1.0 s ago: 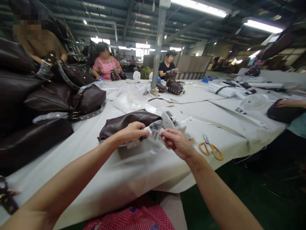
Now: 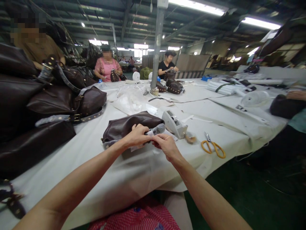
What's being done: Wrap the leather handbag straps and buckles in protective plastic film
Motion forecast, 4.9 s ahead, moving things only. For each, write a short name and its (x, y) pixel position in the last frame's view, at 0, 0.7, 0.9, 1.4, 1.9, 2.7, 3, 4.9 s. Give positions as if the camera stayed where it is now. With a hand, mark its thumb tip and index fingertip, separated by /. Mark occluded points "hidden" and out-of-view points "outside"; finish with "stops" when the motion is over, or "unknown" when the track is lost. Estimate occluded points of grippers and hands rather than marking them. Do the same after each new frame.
dark brown leather handbag: (131, 128) (133, 130) (133, 130) (134, 130) (134, 130) (134, 143) (131, 144) hidden
left hand: (150, 137)/(146, 139) (152, 135)/(147, 141) (151, 135)/(146, 141) (151, 137)/(146, 142) (151, 140)/(150, 145) (115, 141)/(116, 136) (90, 161)/(92, 159) (33, 180)/(39, 171)
right hand: (151, 137)/(151, 142) (152, 143)/(153, 142) (153, 147)/(157, 146) (150, 144)/(153, 144) (153, 148)/(153, 148) (156, 164)/(157, 158) (143, 174)/(135, 158) unknown

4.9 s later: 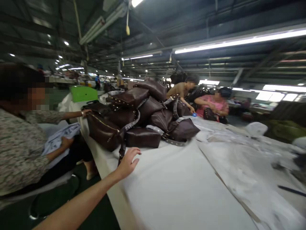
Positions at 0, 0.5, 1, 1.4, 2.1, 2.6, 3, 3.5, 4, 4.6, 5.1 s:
dark brown leather handbag: (104, 132) (98, 131) (149, 182) (181, 203) (194, 199) (206, 209) (187, 208) (184, 194) (165, 166) (164, 171) (178, 147)
left hand: (138, 159)/(142, 156) (117, 136)/(119, 135) (189, 189)/(185, 182) outside outside outside unknown

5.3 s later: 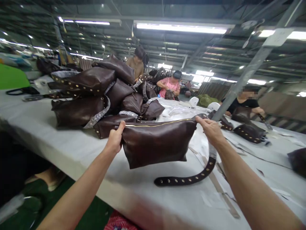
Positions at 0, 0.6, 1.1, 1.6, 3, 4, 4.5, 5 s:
dark brown leather handbag: (158, 142) (149, 111) (158, 146) (156, 146) (143, 141) (140, 143) (140, 144) (142, 146)
left hand: (127, 119)/(127, 125) (152, 138)/(144, 128) (162, 173)/(170, 162) (147, 159)/(144, 147) (170, 167)/(168, 176) (165, 181)/(164, 179) (162, 182)/(162, 181) (163, 185)/(163, 185)
right hand: (196, 117)/(198, 125) (181, 100)/(180, 105) (175, 184)/(166, 175) (179, 165)/(175, 165) (171, 184)/(166, 184) (197, 193)/(199, 182) (224, 211)/(209, 194) (184, 197)/(185, 200)

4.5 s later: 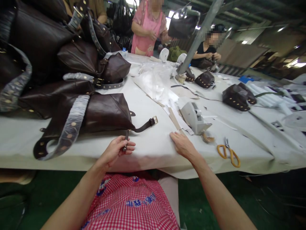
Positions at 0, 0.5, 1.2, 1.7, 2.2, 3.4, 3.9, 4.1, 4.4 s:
dark brown leather handbag: (96, 114) (99, 116) (99, 117) (101, 117) (102, 115) hidden hidden hidden (110, 116)
small clear plastic sleeve: hidden (146, 140) (129, 157) (120, 161) (121, 159) hidden hidden hidden (130, 146)
left hand: (129, 142)/(129, 141) (130, 143)/(129, 144) (128, 148)/(127, 152) (122, 153)/(124, 149) (124, 154)/(123, 156) (214, 142)/(216, 137) (208, 137)/(210, 139) (213, 138)/(216, 136) (182, 121)/(171, 128)
right hand: (178, 142)/(169, 135) (148, 145)/(150, 147) (125, 138)/(126, 140) (130, 139)/(129, 139) (131, 139)/(131, 140) unknown

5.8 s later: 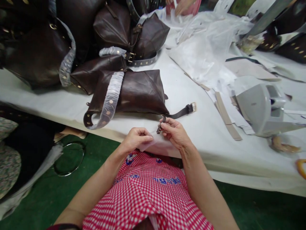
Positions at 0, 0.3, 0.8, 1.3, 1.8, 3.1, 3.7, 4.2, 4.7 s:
dark brown leather handbag: (131, 93) (131, 93) (131, 93) (133, 93) (136, 93) (137, 91) stops
small clear plastic sleeve: (148, 142) (146, 144) (147, 145) (152, 144) (158, 146) (160, 126) (161, 121) (162, 119) (163, 118)
left hand: (153, 139)/(149, 141) (152, 138)/(148, 140) (153, 140)/(149, 141) (156, 135)/(154, 138) (164, 136)/(161, 136) (167, 118)/(159, 120) (162, 116)/(161, 121) (160, 113)/(159, 119) (162, 113)/(161, 119)
right hand: (160, 125)/(161, 122) (161, 125)/(162, 122) (160, 126)/(162, 122) (161, 127)/(163, 124) (161, 129)/(162, 126) (167, 121)/(162, 115) (169, 118)/(166, 119) (168, 117)/(171, 120) (166, 112)/(172, 113)

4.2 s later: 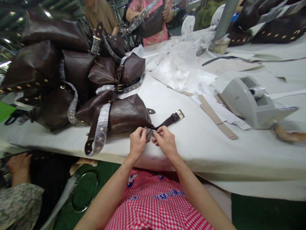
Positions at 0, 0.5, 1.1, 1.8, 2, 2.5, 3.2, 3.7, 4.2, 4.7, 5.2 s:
small clear plastic sleeve: (149, 135) (149, 134) (148, 139) (142, 134) (141, 132) (144, 131) (146, 129) (147, 129) (149, 129) stops
left hand: (146, 130)/(147, 136) (147, 130)/(148, 134) (151, 131)/(150, 136) (145, 132)/(145, 138) (146, 134)/(146, 136) (146, 132)/(147, 136) (148, 130)/(148, 134) (148, 131)/(150, 133) (152, 131)/(149, 133) (152, 129)/(147, 132) (152, 128)/(146, 132)
right hand: (153, 132)/(157, 133) (151, 127)/(158, 127) (150, 128)/(158, 126) (145, 132)/(142, 130) (145, 130)/(146, 131) (147, 130)/(145, 130) (148, 124)/(147, 128) (153, 126)/(151, 130) (156, 128)/(151, 133) (151, 125)/(150, 128) (155, 126)/(148, 124)

